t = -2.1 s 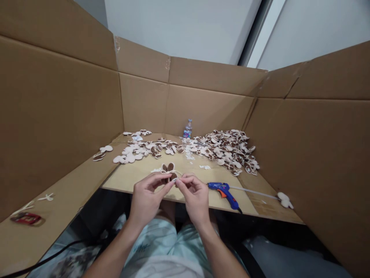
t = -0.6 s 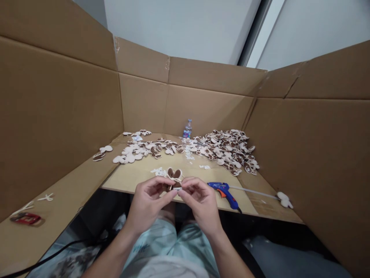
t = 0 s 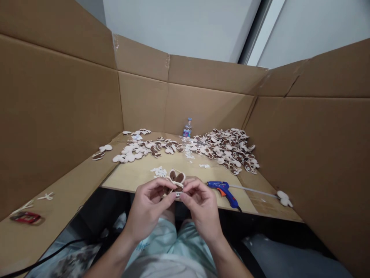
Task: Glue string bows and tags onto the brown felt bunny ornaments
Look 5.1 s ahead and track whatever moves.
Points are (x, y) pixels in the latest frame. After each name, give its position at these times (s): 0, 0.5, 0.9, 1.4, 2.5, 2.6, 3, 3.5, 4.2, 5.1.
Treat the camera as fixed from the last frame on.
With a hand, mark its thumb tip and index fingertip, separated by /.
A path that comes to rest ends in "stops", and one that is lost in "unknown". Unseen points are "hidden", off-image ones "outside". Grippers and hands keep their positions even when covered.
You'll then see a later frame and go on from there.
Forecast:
brown felt bunny ornament: (177, 182) (177, 182) (178, 184) (180, 185) (181, 186) (181, 186) (182, 186) (182, 188) stops
small white printed tag: (178, 195) (179, 194) (180, 194) (183, 196) (182, 195) (182, 195) (184, 197) (183, 199) (183, 199) (184, 202)
left hand: (177, 193)/(176, 190) (177, 192)/(178, 189) (176, 191)/(179, 187) (180, 199)/(181, 189) (180, 194)/(181, 190) (179, 193)/(182, 188) (183, 200)/(182, 190) (182, 201)/(182, 193) (182, 200)/(182, 194) (184, 200)/(181, 198)
right hand: (180, 194)/(185, 193) (181, 194)/(186, 191) (186, 190)/(186, 189) (186, 199)/(190, 194) (187, 201)/(187, 196) (188, 201)/(186, 194) (189, 202)/(188, 198) (189, 202)/(188, 201) (190, 202)/(189, 202) (187, 200)/(189, 199)

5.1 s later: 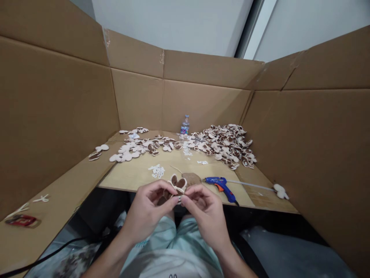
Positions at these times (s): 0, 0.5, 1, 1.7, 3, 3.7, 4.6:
brown felt bunny ornament: (179, 188) (178, 188) (179, 188) (179, 189) (182, 197) hidden hidden
left hand: (179, 198)/(177, 196) (179, 197)/(176, 195) (178, 193)/(179, 194) (171, 184)/(180, 188) (182, 199)/(184, 200) (160, 173)/(158, 173) (155, 246)/(148, 238)
right hand: (183, 197)/(185, 196) (182, 199)/(184, 197) (183, 201)/(185, 195) (179, 207)/(187, 191) (189, 189)/(182, 194) (225, 175)/(220, 173) (223, 185)/(222, 185)

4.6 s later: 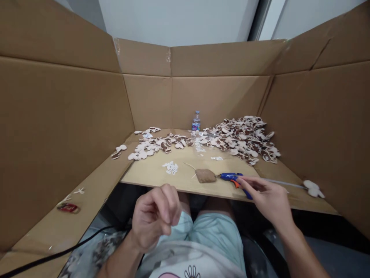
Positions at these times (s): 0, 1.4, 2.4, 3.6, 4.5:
left hand: (171, 231)/(165, 225) (170, 231)/(160, 234) (144, 187)/(145, 194) (175, 203)/(176, 204) (171, 152)/(170, 150)
right hand: (239, 180)/(238, 180) (242, 178)/(241, 179) (245, 177)/(244, 177) (235, 224)/(232, 224) (245, 178)/(247, 180)

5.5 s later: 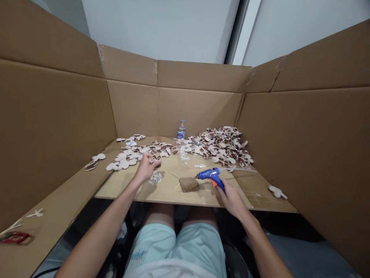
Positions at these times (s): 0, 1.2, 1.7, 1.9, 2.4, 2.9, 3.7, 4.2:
brown felt bunny ornament: hidden (171, 184) (171, 184) (171, 184) (164, 178) (147, 170) (151, 174) (162, 188)
blue hot glue gun: (213, 176) (206, 183) (208, 182) (211, 181) (213, 179) (213, 187) stops
right hand: (218, 185)/(215, 178) (208, 197)/(210, 182) (211, 196)/(214, 182) (213, 195)/(216, 181) (214, 186)/(217, 180) (184, 195)/(182, 190) (166, 202)/(163, 202) (184, 200)/(179, 199)

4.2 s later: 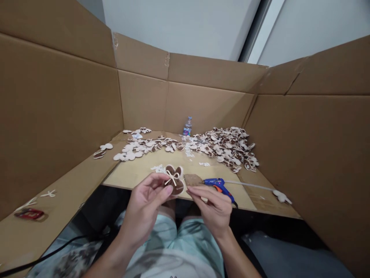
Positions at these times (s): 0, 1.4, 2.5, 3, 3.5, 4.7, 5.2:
brown felt bunny ornament: (175, 180) (181, 191) (185, 194) (185, 194) (199, 199) hidden hidden
brown felt bunny ornament: hidden hidden hidden hidden hidden (154, 144) (176, 174)
blue hot glue gun: (219, 185) (219, 185) (219, 185) (219, 185) (219, 185) (217, 174) (214, 178)
small white printed tag: (187, 190) (189, 201) (190, 207) hidden hidden hidden hidden
left hand: (173, 187)/(171, 180) (181, 200)/(176, 200) (185, 205)/(177, 200) (194, 206)/(181, 197) (184, 205)/(181, 195) (159, 145)/(157, 142) (177, 177)/(172, 175)
right hand: (192, 194)/(189, 192) (195, 207)/(204, 208) (198, 202)/(200, 197) (193, 204)/(186, 198) (208, 193)/(206, 195) (225, 184)/(222, 178) (213, 189)/(217, 177)

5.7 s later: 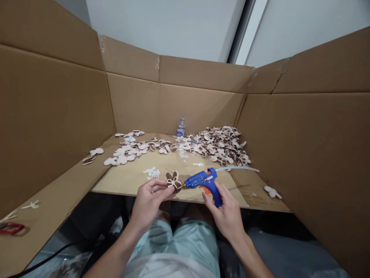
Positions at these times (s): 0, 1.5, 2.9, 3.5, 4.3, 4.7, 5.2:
brown felt bunny ornament: (174, 182) (168, 179) (144, 169) (155, 173) (162, 177) stops
small white printed tag: hidden hidden hidden (165, 177) (177, 182) (168, 189) (168, 187)
left hand: (175, 188)/(167, 186) (169, 183)/(161, 180) (144, 171)/(143, 170) (155, 175)/(154, 174) (160, 180)/(160, 178) (160, 184)/(162, 181) (162, 185)/(163, 182)
right hand: (205, 193)/(208, 182) (212, 184)/(215, 177) (161, 174)/(158, 174) (167, 177)/(163, 177) (178, 184)/(185, 180) (172, 191)/(176, 190) (171, 188)/(176, 187)

